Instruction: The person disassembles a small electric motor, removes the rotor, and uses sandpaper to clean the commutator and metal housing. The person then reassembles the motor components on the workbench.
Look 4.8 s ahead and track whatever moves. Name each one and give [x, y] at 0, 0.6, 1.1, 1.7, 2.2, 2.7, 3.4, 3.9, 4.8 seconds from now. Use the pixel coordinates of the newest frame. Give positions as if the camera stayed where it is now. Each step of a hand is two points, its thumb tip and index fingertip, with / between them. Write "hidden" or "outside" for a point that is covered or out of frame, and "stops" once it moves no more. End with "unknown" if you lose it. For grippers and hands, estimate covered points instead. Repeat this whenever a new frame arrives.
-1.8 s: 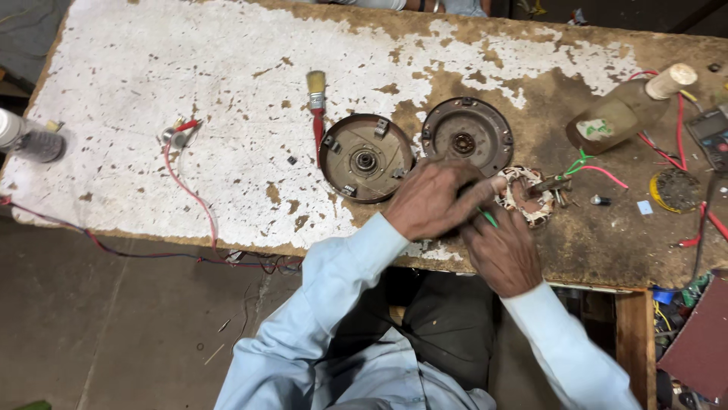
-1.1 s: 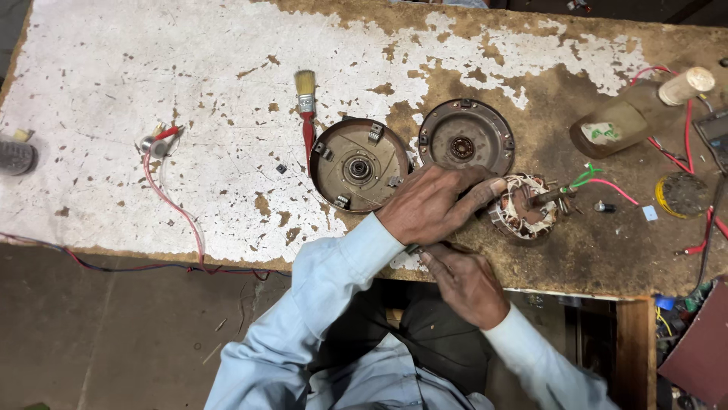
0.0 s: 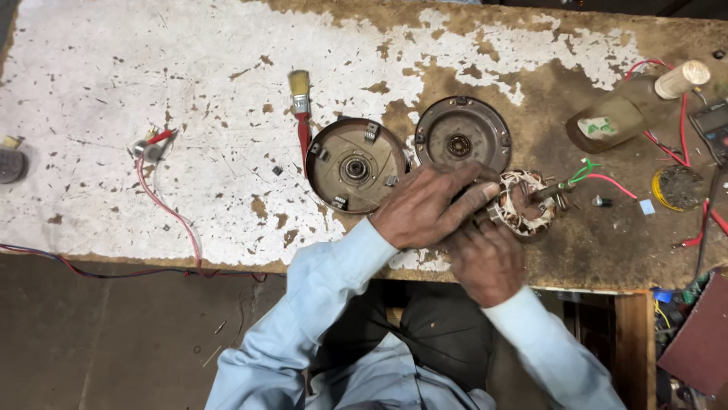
silver metal rotor ring: hidden hidden [445, 248] hidden hidden hidden [429, 251] [434, 250] [439, 250]
left hand: [483, 196]/[481, 178] [467, 228]/[483, 206] [460, 260]/[475, 232] [524, 237]/[482, 211] [489, 273]/[467, 226] [433, 320]/[455, 231] [440, 276]/[456, 230] [420, 288]/[452, 206] [450, 245]/[453, 229]
right hand: [449, 262]/[447, 263] [447, 263]/[442, 263] [438, 266]/[440, 264] [439, 258]/[440, 251] [437, 275]/[444, 269] [423, 277]/[420, 261] [423, 282]/[425, 276] [419, 281]/[423, 278] [422, 274]/[428, 278]

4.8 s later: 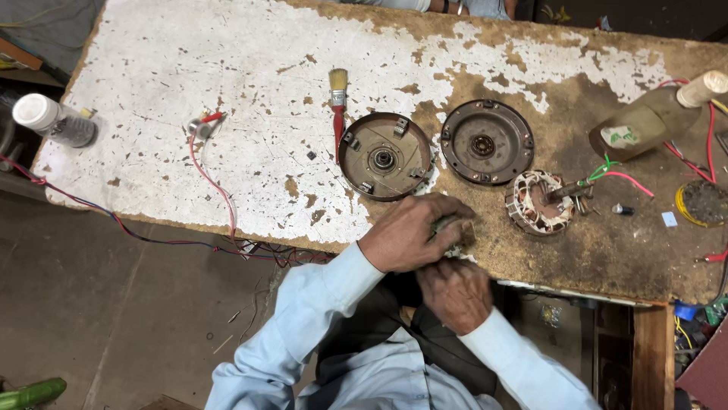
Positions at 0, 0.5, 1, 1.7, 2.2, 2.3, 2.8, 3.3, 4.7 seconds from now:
silver metal rotor ring: [450, 231] [444, 234] [449, 226] [449, 223] [449, 229] [451, 223] [434, 222] [374, 221] [279, 201]
wound motor stator with shaft and wires: [541, 203] [541, 203] [541, 203] [541, 203] [541, 203] [541, 203] [541, 203] [541, 203] [523, 218]
green-backed red sandpaper piece: hidden hidden hidden hidden hidden hidden [453, 247] [510, 259] [588, 225]
left hand: [462, 225]/[465, 213] [455, 234]/[469, 224] [451, 222]/[470, 214] [452, 227]/[469, 218] [439, 234]/[465, 209] [437, 238]/[465, 219] [438, 239]/[444, 212] [350, 221]/[345, 194] [461, 300]/[420, 205]
right hand: [434, 264]/[439, 268] [448, 265]/[455, 269] [471, 251]/[471, 234] [446, 260]/[446, 267] [443, 253]/[447, 252] [437, 266]/[439, 263] [454, 263]/[448, 258] [540, 264]/[525, 244] [562, 205]/[565, 204]

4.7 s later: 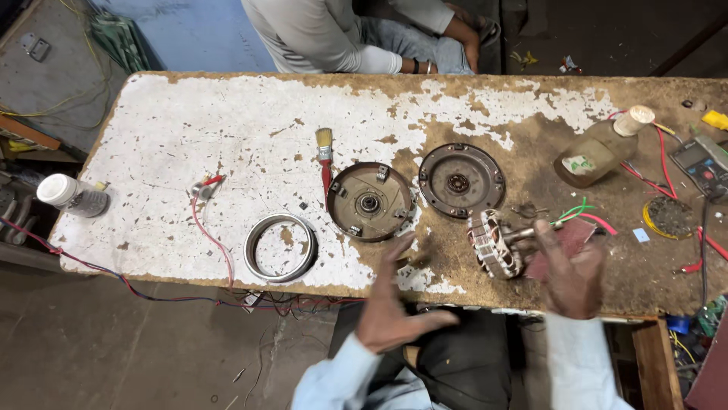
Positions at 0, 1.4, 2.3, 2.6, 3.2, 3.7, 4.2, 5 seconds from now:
wound motor stator with shaft and wires: [496, 243] [454, 242] [459, 246] [460, 247] [464, 253] [451, 256] [440, 255] [436, 264]
green-backed red sandpaper piece: [563, 247] [487, 287] [489, 299] [488, 292] [494, 312] [511, 313] [455, 273] [471, 268]
left hand: [450, 325]/[406, 237] [471, 297]/[463, 236] [474, 295]/[460, 232] [471, 294]/[463, 229] [471, 301]/[459, 229] [453, 298]/[454, 228] [448, 297]/[453, 224] [449, 306]/[461, 235]
right hand: [536, 230]/[540, 229] [476, 276]/[487, 267] [481, 283]/[491, 274] [478, 276]/[489, 269] [489, 296]/[506, 287] [489, 313]/[501, 291] [468, 284]/[444, 268] [479, 284]/[465, 261]

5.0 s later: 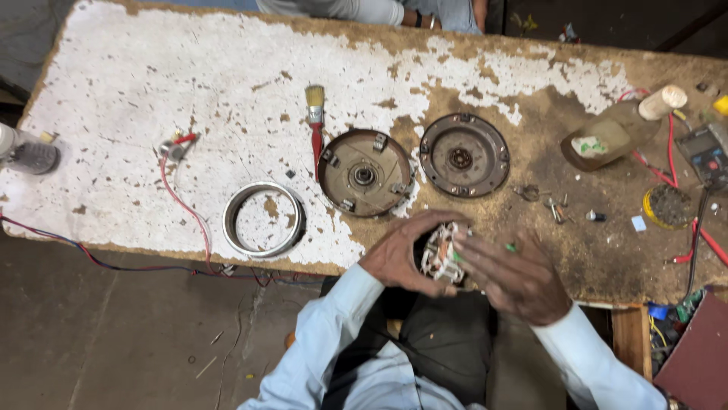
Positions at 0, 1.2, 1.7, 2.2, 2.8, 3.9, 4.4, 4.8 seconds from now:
green-backed red sandpaper piece: [472, 252] [471, 240] [468, 244] [462, 270] hidden [475, 277] [460, 258] [457, 257]
left hand: [448, 291]/[465, 217] [446, 290]/[461, 218] [449, 294]/[466, 220] [449, 291]/[466, 222] [453, 288]/[462, 212] [467, 284]/[444, 230] stops
right hand: [479, 268]/[466, 244] [468, 270]/[467, 273] [468, 277]/[459, 266] [476, 274]/[463, 260] [497, 260]/[490, 244] [477, 280]/[484, 264] [467, 277]/[471, 264] [464, 273]/[467, 257]

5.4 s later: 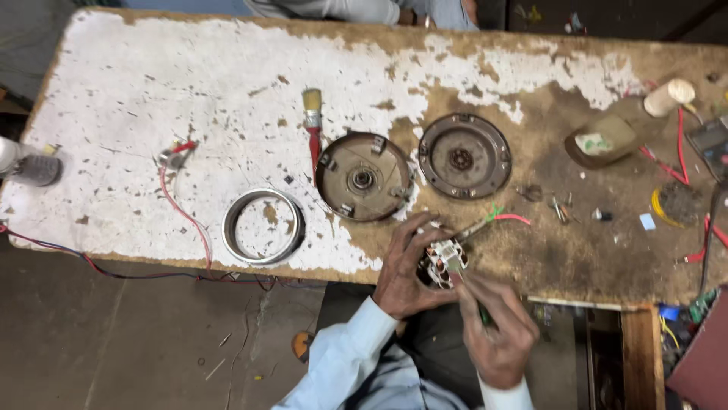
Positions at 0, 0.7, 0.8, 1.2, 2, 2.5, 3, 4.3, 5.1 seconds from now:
green-backed red sandpaper piece: [463, 284] [462, 266] [455, 265] [450, 242] [497, 271] [458, 266] [462, 252] [492, 271] [459, 252]
left hand: [464, 280]/[444, 224] [458, 283]/[441, 228] [459, 283]/[440, 227] [461, 285]/[438, 226] [459, 283]/[428, 216] [455, 279]/[433, 211] [459, 292]/[446, 225] [466, 285]/[441, 217] [466, 294]/[444, 226]
right hand: [461, 270]/[462, 253] [470, 274]/[473, 260] [460, 274]/[463, 260] [461, 268]/[464, 251] [491, 266]/[494, 258] [465, 281]/[471, 268] [467, 266]/[468, 250] [496, 284]/[505, 274] [466, 270]/[472, 250]

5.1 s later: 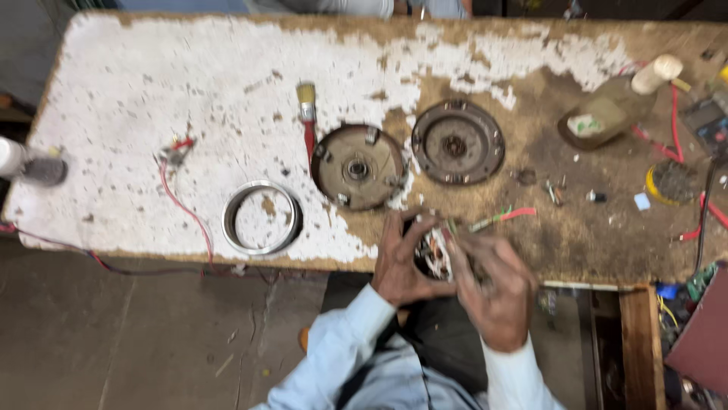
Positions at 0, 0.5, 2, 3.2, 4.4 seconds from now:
wound motor stator with shaft and wires: [436, 251] [441, 248] [431, 242] [420, 228] [360, 255]
green-backed red sandpaper piece: [453, 241] [460, 243] [454, 238] [555, 266] [563, 257]
left hand: [462, 285]/[439, 218] [460, 282]/[439, 216] [458, 277]/[439, 216] [443, 263]/[411, 194] [389, 287]/[345, 214]
right hand: [460, 258]/[465, 238] [455, 253]/[457, 233] [458, 254]/[464, 245] [544, 254]/[556, 252] [469, 217]/[465, 208]

